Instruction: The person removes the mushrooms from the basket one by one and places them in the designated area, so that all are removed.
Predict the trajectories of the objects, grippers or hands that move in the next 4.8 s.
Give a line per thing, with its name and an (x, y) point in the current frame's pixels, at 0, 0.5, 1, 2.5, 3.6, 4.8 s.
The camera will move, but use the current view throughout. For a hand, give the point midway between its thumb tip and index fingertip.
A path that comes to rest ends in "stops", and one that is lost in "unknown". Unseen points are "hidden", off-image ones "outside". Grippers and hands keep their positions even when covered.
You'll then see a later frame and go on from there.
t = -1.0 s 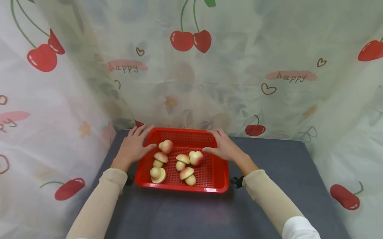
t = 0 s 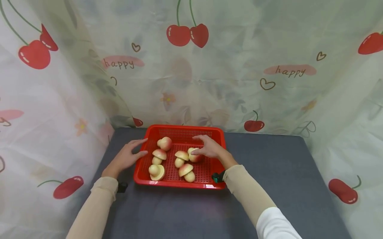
red and cream toy mushroom: (194, 155) (194, 155) (194, 154) (198, 145) (232, 133) (253, 143)
right hand: (192, 144) (191, 149) (191, 153) (195, 145) (230, 132) (251, 141)

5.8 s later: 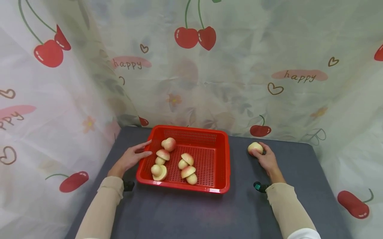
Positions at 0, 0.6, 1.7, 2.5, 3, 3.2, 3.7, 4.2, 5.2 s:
right hand: (254, 145) (255, 142) (239, 140) (218, 143) unknown

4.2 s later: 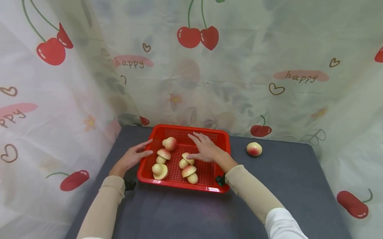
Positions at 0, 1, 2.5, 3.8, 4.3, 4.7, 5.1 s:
red and cream toy mushroom: (186, 160) (185, 159) (184, 152) (207, 143) (224, 141) (237, 141) (248, 143)
right hand: (188, 145) (184, 153) (183, 148) (206, 141) (224, 139) (237, 140) (247, 140)

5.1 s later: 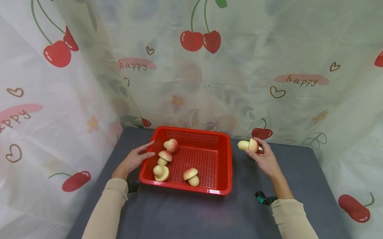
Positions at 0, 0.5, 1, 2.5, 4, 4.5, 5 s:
red and cream toy mushroom: (249, 145) (261, 147) (271, 149) (270, 154) stops
right hand: (249, 142) (261, 145) (269, 146) (271, 151) (246, 145) (237, 147) (226, 148)

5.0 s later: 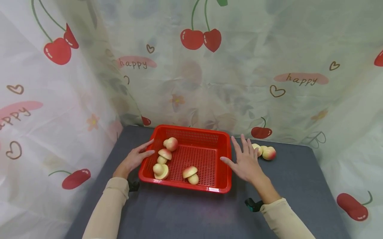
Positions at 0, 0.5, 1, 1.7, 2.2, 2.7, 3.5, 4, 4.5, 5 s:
red and cream toy mushroom: (191, 175) (191, 175) (191, 175) (191, 175) (191, 175) (191, 175) (191, 176) (189, 169) (188, 166) (196, 157)
right hand: (226, 146) (211, 147) (199, 147) unknown

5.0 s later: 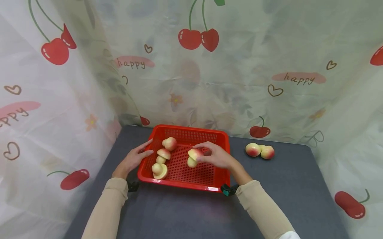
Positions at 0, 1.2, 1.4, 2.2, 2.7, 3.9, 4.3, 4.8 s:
red and cream toy mushroom: (194, 157) (223, 146) (227, 146) (255, 148) (273, 148) (281, 157) stops
right hand: (195, 153) (223, 144) (229, 143) (253, 147) (271, 146) (282, 154) stops

